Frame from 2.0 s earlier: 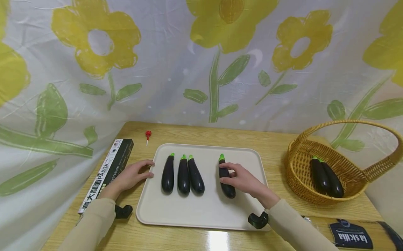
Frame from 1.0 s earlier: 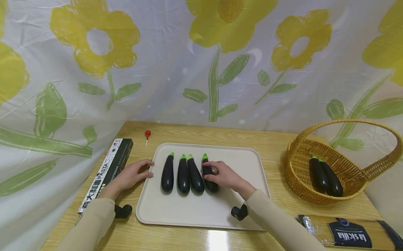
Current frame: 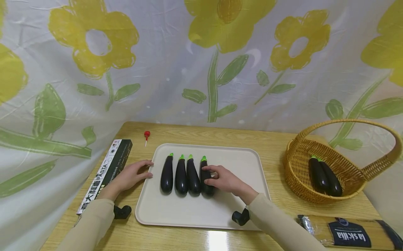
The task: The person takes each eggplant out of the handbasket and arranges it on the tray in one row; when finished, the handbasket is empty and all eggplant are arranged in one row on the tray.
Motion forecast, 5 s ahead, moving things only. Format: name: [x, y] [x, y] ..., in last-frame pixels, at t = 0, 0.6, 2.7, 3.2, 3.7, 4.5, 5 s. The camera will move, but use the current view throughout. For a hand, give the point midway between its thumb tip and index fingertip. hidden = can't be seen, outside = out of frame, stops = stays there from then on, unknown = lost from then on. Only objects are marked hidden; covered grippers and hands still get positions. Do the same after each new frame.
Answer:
dark purple eggplant with green stem: [318, 174] [318, 174] [318, 174] [318, 174] [312, 174] [308, 175] [308, 175]

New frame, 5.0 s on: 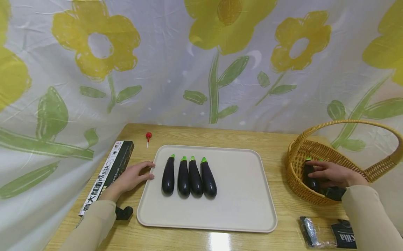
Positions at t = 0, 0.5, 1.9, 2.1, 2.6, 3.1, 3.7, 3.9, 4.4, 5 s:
dark purple eggplant with green stem: [310, 176] [312, 175] [301, 179] [288, 180] [257, 182] [235, 178] [224, 177] [221, 177] stops
right hand: [301, 169] [302, 168] [291, 170] [278, 172] [249, 176] [227, 174] [216, 173] [215, 174] [214, 177] [215, 177]

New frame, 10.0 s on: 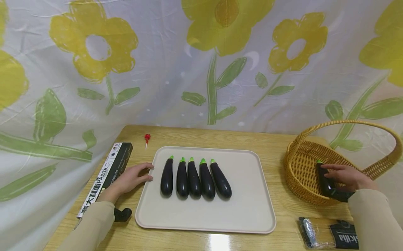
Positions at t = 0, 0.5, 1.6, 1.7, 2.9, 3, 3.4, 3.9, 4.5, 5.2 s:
dark purple eggplant with green stem: hidden [326, 180] [326, 168] [324, 167] [306, 181] [304, 182] [286, 184] [255, 178] [237, 180] [234, 179]

